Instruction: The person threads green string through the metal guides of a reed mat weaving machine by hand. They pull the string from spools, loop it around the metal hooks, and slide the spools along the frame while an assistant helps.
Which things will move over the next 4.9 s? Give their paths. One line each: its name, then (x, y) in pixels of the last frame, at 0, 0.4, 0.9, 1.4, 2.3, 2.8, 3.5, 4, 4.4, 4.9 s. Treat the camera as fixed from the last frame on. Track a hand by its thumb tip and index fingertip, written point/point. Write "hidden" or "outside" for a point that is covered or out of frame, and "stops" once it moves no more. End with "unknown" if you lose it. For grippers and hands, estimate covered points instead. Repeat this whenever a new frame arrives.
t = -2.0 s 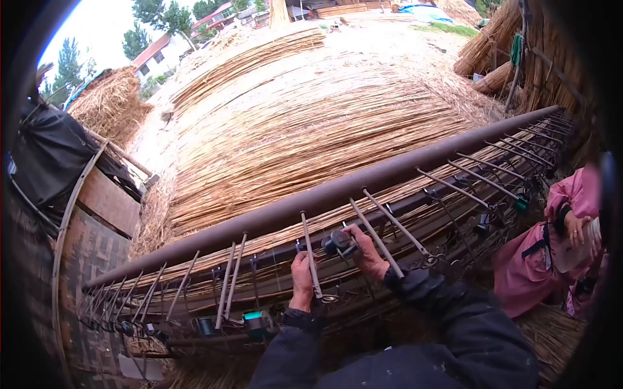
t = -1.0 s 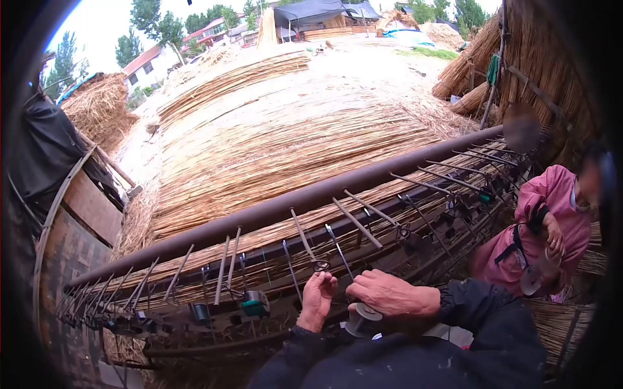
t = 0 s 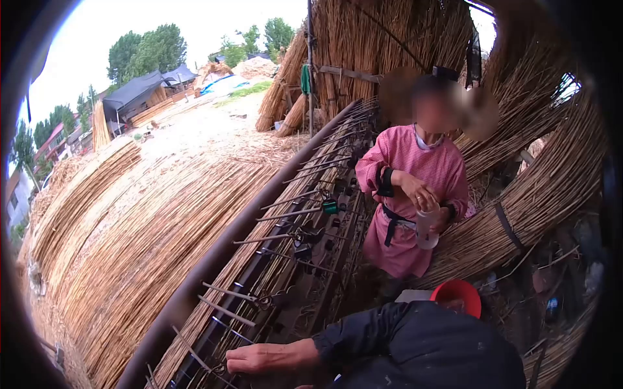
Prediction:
dark string spool with metal bracket: (287, 311) (287, 311) (288, 307) (300, 309) (297, 359) (320, 358) (354, 372) (348, 345) (313, 277) (232, 309)
left hand: (308, 388)/(308, 385) (295, 383)/(283, 377) (317, 366)/(318, 353) (262, 313)/(249, 314) (251, 350)/(257, 347) (297, 345)/(306, 341) (351, 367)/(343, 347) (345, 336)/(342, 316) (252, 323)/(255, 320) (246, 322)/(249, 317)
right hand: (242, 373)/(236, 370) (284, 370)/(253, 364) (278, 309)/(272, 307) (305, 309)/(303, 303) (291, 351)/(286, 351) (312, 337)/(311, 337) (349, 356)/(347, 352) (359, 346)/(357, 344) (311, 284)/(312, 282) (245, 322)/(236, 312)

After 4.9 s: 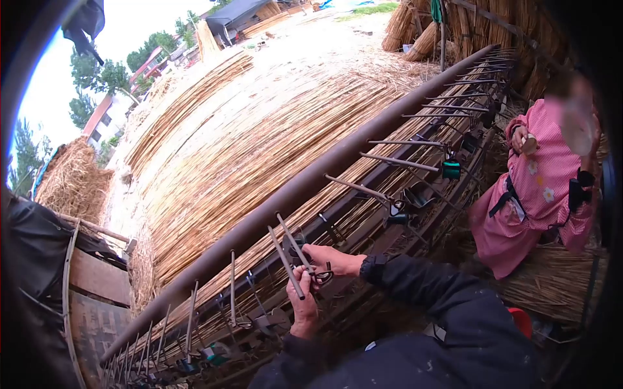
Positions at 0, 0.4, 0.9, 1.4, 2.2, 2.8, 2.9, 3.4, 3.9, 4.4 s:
dark string spool with metal bracket: (297, 251) (306, 245) (317, 248) (398, 220) (419, 285) (333, 290) (304, 275) (295, 257) (296, 257) (300, 244)
left hand: (305, 271)/(311, 267) (324, 267)/(324, 262) (296, 232)/(293, 228) (303, 219)/(304, 216) (304, 226)/(304, 225) (302, 266)/(307, 263) (306, 283)/(311, 280) (297, 275)/(301, 270) (300, 274)/(305, 270) (312, 262)/(312, 256)
right hand: (306, 269)/(301, 255) (319, 239)/(312, 230) (315, 244)/(307, 239) (394, 219)/(382, 219) (418, 289)/(408, 295) (358, 284)/(348, 282) (310, 280)/(303, 277) (302, 268)/(311, 256) (313, 268)/(308, 252) (305, 241)/(309, 236)

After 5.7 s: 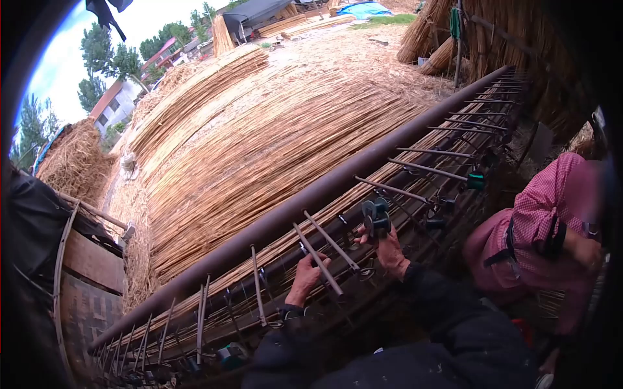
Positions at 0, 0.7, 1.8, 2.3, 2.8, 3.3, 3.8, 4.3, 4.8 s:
dark string spool with metal bracket: (376, 218) (404, 330) (372, 284) stops
dark string spool with metal bracket: (435, 220) (435, 220) (435, 220) (433, 219) (454, 164) (423, 293) (399, 269) (376, 244) (362, 216)
left hand: (329, 260)/(327, 258) (357, 272)/(354, 265) (372, 293)/(359, 280) (410, 289)/(412, 282) (417, 283)/(419, 276) (405, 301)/(408, 291) (365, 216)/(357, 198) (350, 206)/(351, 204) (358, 203)/(349, 202)
right hand: (379, 222)/(369, 218) (400, 316)/(391, 302) (404, 267)/(406, 248) (438, 230)/(446, 204) (459, 174)/(458, 160) (416, 304)/(422, 291) (402, 253)/(399, 257) (378, 246)/(374, 236) (362, 205)/(362, 195)

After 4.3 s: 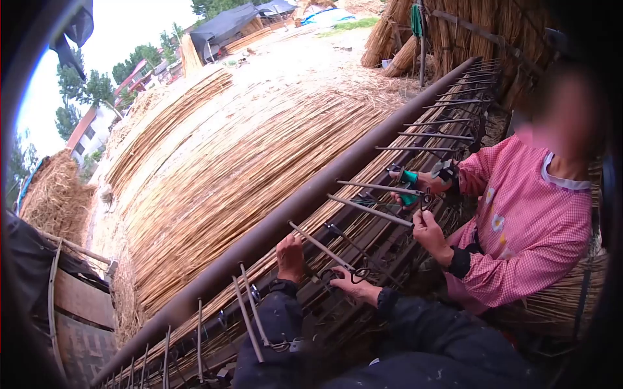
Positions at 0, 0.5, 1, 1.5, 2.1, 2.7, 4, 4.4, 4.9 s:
dark string spool with metal bracket: (331, 278) (314, 250) (306, 245) (302, 251) (323, 274) hidden (356, 360) outside (391, 382)
left hand: (298, 244)/(298, 242) (303, 242)/(295, 240) (292, 239)/(287, 240) (281, 245)/(279, 242) (339, 292)/(344, 278) (387, 281)/(386, 276) (341, 340)/(357, 340) (347, 388)/(362, 388) (384, 378)/(379, 338)
right hand: (328, 284)/(326, 273) (309, 241)/(309, 231) (314, 230)/(306, 230) (314, 232)/(311, 235) (318, 264)/(319, 267) (355, 291)/(354, 291) (354, 352)/(355, 349) outside (380, 368)/(382, 354)

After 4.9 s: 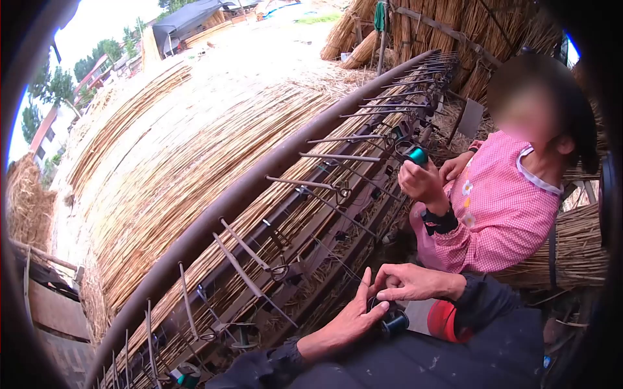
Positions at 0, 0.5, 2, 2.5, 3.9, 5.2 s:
dark string spool with metal bracket: (391, 319) (392, 279) (281, 214) (309, 214) (432, 208) (288, 203)
left hand: (388, 304)/(370, 272) (358, 237)/(371, 235) (288, 210)/(273, 210) (277, 203)/(287, 211) (286, 195)/(277, 187) (306, 219)/(304, 216)
right hand: (380, 297)/(377, 288) (400, 275)/(399, 270) (286, 207)/(287, 204) (311, 209)/(302, 195) (431, 208)/(421, 213) (292, 202)/(290, 206)

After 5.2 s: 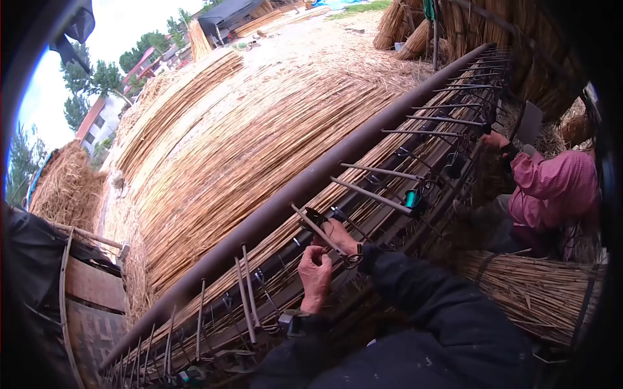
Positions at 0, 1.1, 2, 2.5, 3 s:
dark string spool with metal bracket: (317, 224) (369, 229) (403, 333) (373, 284) (355, 272)
left hand: (325, 254)/(323, 251) (325, 250)/(327, 250) (352, 258)/(354, 254) (360, 286)/(359, 278) (376, 317)/(381, 311)
right hand: (321, 224)/(319, 228) (366, 220)/(363, 212) (399, 321)/(388, 306) (368, 260)/(354, 252) (369, 264)/(365, 250)

